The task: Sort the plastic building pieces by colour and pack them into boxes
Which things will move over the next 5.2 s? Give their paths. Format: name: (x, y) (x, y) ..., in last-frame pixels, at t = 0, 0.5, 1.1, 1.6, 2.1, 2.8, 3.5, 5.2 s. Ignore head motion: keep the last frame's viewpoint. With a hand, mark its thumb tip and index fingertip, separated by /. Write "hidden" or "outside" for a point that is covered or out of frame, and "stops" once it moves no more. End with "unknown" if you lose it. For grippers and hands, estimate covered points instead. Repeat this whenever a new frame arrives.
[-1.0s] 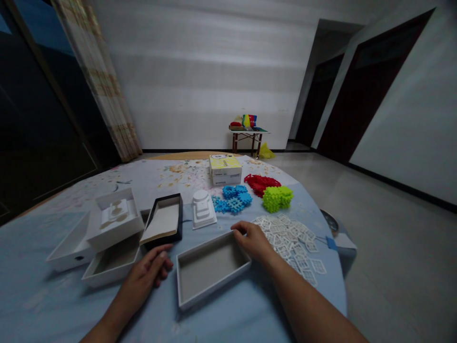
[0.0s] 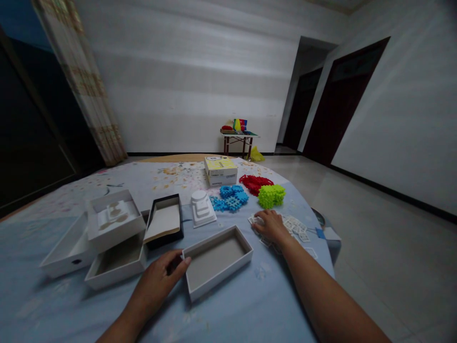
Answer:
white cardboard insert: (164, 221) (164, 221) (157, 208) (166, 216) stops
pile of white plastic pieces: (284, 232) (284, 232) (284, 232) (284, 232) (284, 232) (284, 232) (284, 232) (261, 240)
handful of white plastic pieces: hidden hidden hidden (255, 221) (262, 208) (187, 267) stops
left hand: (188, 260)/(188, 258) (177, 251)/(178, 239) (153, 213)/(154, 213) (166, 235)/(167, 231) (185, 242)/(187, 233) (185, 242)/(188, 236) (185, 242)/(187, 238) unknown
right hand: (254, 225)/(254, 217) (254, 225)/(253, 218) (254, 225)/(253, 218) (253, 224)/(251, 219) (255, 207)/(255, 205) (233, 226)/(230, 218) (259, 226)/(265, 213) (253, 224)/(257, 217)

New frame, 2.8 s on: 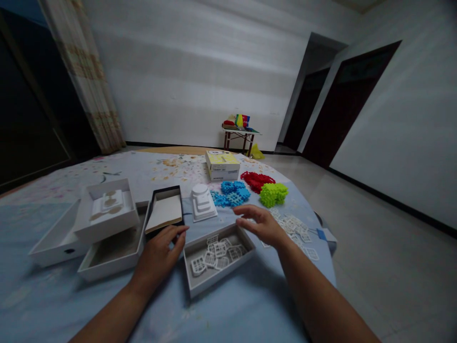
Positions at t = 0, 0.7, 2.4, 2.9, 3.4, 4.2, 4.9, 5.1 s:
shallow white cardboard box: (218, 259) (218, 259) hidden (188, 272) (188, 271) (186, 269) (187, 256) (187, 257)
pile of white plastic pieces: (294, 233) (294, 233) (266, 238) (249, 242) (247, 241) (241, 232) (237, 239) (237, 239)
handful of white plastic pieces: hidden hidden hidden hidden hidden hidden (237, 206) (225, 200)
right hand: (238, 223)/(234, 214) (261, 224)/(267, 211) (256, 222)/(259, 215) (258, 205)/(258, 204) (254, 274)/(255, 229) (232, 227)/(235, 214) (241, 210)/(239, 206) (229, 203)/(228, 199)

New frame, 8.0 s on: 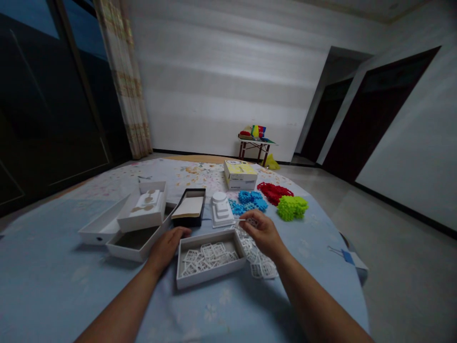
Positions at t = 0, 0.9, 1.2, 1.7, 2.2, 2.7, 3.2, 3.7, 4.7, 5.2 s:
handful of white plastic pieces: hidden hidden hidden hidden (263, 237) (212, 251) hidden hidden hidden hidden
handful of white plastic pieces: hidden hidden hidden hidden hidden hidden hidden (249, 238) (221, 237) hidden
right hand: (242, 224)/(240, 222) (260, 254)/(257, 235) (258, 263)/(254, 237) (259, 255)/(256, 243) (260, 241)/(260, 236) (238, 226)/(233, 223) (241, 244)/(239, 229) (247, 246)/(244, 232) (225, 232)/(219, 221) (251, 228)/(248, 223)

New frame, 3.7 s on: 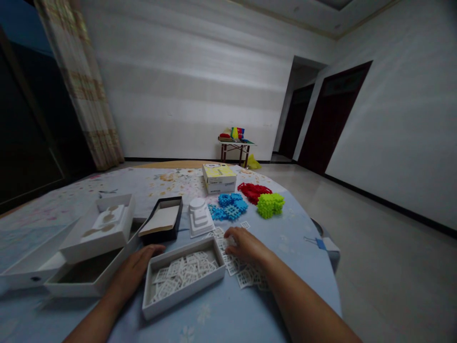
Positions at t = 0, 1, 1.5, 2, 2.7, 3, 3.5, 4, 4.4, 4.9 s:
handful of white plastic pieces: (230, 244) (195, 250) hidden hidden hidden hidden hidden hidden hidden hidden
handful of white plastic pieces: hidden hidden hidden hidden (235, 248) (235, 231) hidden hidden hidden hidden
left hand: (155, 246)/(165, 251) (155, 248)/(167, 252) (155, 247)/(167, 251) (155, 246)/(166, 251) (156, 246)/(166, 251) (156, 246)/(166, 251) (162, 260)/(162, 267) (157, 264)/(158, 273) (157, 262)/(157, 270) (160, 259)/(159, 266)
right hand: (228, 252)/(225, 239) (199, 244)/(194, 232) (230, 233)/(227, 229) (227, 264)/(221, 248) (237, 254)/(230, 246) (228, 231)/(227, 224) (223, 234)/(215, 228) (218, 250)/(210, 241) (218, 246)/(212, 234) (231, 248)/(224, 247)

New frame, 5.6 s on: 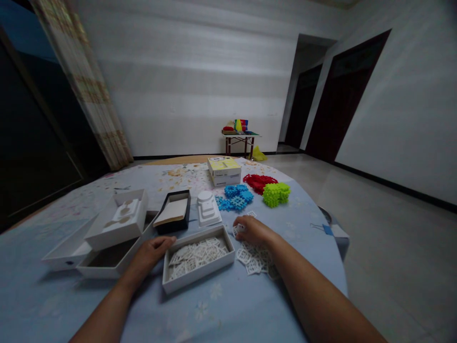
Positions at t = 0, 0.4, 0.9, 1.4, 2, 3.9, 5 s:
handful of white plastic pieces: (238, 230) (245, 215) hidden hidden hidden hidden hidden
right hand: (238, 238)/(234, 228) (238, 222)/(237, 216) (234, 216)/(231, 206) (241, 235)/(238, 229) (201, 229)/(198, 225) (244, 255)/(235, 248) (211, 215)/(206, 214)

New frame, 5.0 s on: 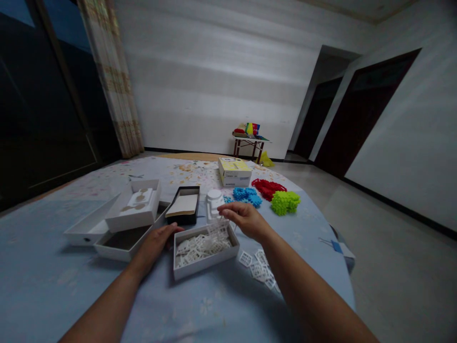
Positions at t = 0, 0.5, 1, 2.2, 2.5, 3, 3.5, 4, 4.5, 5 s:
pile of white plastic pieces: (261, 269) (261, 269) (267, 268) (263, 267) (254, 255) (249, 241) (245, 233) (246, 234) stops
left hand: (179, 224)/(183, 230) (181, 223)/(184, 231) (181, 224)/(185, 232) (184, 225)/(187, 233) (185, 225)/(187, 233) (183, 226)/(187, 233) (184, 226)/(187, 234) (181, 229)/(184, 238) (174, 234)/(178, 241) (173, 229)/(178, 241)
right hand: (224, 213)/(219, 212) (260, 230)/(261, 224) (258, 274)/(253, 244) (260, 278)/(261, 235) (250, 276)/(255, 237) (241, 223)/(248, 207) (244, 251)/(247, 222) (255, 226)/(260, 211) (257, 232)/(261, 215) (255, 224)/(256, 217)

